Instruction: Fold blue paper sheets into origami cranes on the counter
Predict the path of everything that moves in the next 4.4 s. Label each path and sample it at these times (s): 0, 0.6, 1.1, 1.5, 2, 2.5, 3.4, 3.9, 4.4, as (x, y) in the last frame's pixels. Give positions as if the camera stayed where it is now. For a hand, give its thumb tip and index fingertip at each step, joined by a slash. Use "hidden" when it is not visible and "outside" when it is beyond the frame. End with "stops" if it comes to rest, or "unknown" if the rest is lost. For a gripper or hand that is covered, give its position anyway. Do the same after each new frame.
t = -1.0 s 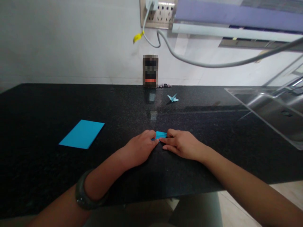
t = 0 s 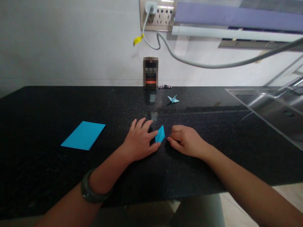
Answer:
left hand: (159, 144)/(158, 133) (157, 143)/(156, 146) (155, 142)/(155, 143) (153, 139)/(155, 143) (153, 140)/(155, 143) (153, 141)/(155, 144) (152, 140)/(154, 142) (152, 146)/(156, 143) (150, 147)/(156, 144)
right hand: (169, 140)/(170, 144) (162, 144)/(164, 146) (162, 140)/(160, 142) (159, 142)/(160, 142) (159, 140)/(159, 143) (161, 140)/(160, 143) (162, 148)/(161, 146) (161, 148)/(159, 145) (161, 136)/(163, 143)

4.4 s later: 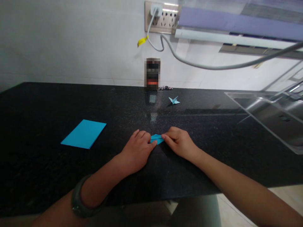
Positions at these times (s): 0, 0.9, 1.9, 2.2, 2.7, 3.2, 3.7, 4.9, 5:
left hand: (150, 147)/(157, 144) (155, 143)/(156, 140) (154, 144)/(155, 149) (153, 144)/(156, 146) (153, 140)/(153, 146) (153, 140)/(153, 145) (154, 140)/(154, 144) (151, 148)/(154, 145) (152, 148)/(154, 145)
right hand: (162, 136)/(164, 143) (164, 139)/(161, 136) (161, 146)/(160, 147) (160, 145)/(160, 146) (160, 141)/(161, 144) (161, 140)/(161, 143) (162, 143)/(158, 144) (166, 144)/(162, 146) (167, 139)/(164, 137)

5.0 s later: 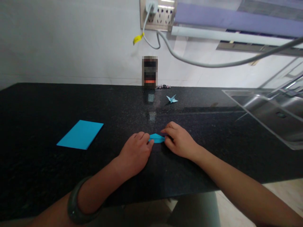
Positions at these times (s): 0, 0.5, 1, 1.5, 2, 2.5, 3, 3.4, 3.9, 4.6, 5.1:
left hand: (149, 147)/(152, 144) (151, 143)/(154, 135) (149, 140)/(150, 144) (149, 139)/(149, 144) (149, 141)/(150, 141) (149, 139)/(149, 144) (149, 140)/(150, 144) (150, 140)/(150, 143) (150, 141)/(151, 143) (151, 152)/(153, 144) (153, 154)/(154, 142)
right hand: (165, 138)/(161, 136) (161, 144)/(158, 147) (157, 141)/(155, 141) (154, 141)/(155, 142) (154, 139)/(154, 140) (154, 139)/(154, 142) (155, 140)/(155, 142) (155, 140)/(156, 143) (155, 139)/(155, 141) stops

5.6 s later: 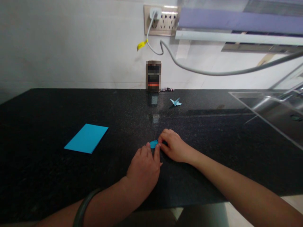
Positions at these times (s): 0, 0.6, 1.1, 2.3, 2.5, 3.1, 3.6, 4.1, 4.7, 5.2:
partly folded blue origami paper: (154, 144) (154, 144) (155, 144) (161, 123) (159, 126) (158, 126) (157, 126) (156, 125) (154, 125) (155, 128)
left hand: (158, 162)/(158, 146) (159, 161)/(155, 148) (159, 161)/(156, 147) (164, 126)/(164, 125) (161, 129)/(161, 128) (160, 131)/(161, 131) (160, 131)/(160, 131) (158, 131)/(160, 135) (154, 131)/(157, 137) (155, 133)/(157, 139)
right hand: (161, 144)/(160, 145) (160, 144)/(160, 145) (162, 144)/(162, 144) (162, 125)/(165, 128) (162, 128)/(164, 130) (162, 127)/(164, 128) (162, 128)/(162, 130) (161, 130)/(161, 134) (158, 132)/(155, 132) (159, 132)/(154, 133)

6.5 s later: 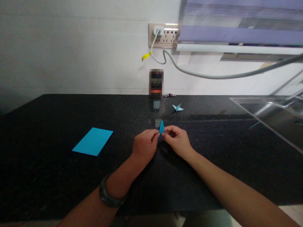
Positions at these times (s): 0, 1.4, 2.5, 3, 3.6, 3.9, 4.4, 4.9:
left hand: (157, 134)/(160, 134) (162, 136)/(163, 136) (163, 137)/(165, 138) (161, 133)/(161, 136) (161, 131)/(162, 131) (159, 130)/(160, 134) (162, 132)/(162, 135) (162, 133)/(162, 135)

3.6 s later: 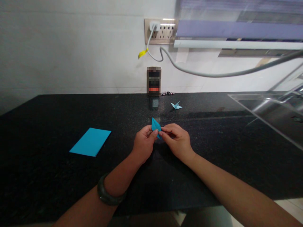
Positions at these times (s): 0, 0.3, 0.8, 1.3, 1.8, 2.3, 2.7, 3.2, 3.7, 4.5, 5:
right hand: (161, 133)/(160, 132) (160, 135)/(160, 134) (160, 133)/(160, 135) (158, 133)/(159, 134) (159, 133)/(160, 135) (161, 132)/(161, 135) (157, 135)/(159, 140) (157, 134)/(158, 139) (156, 134)/(158, 140) stops

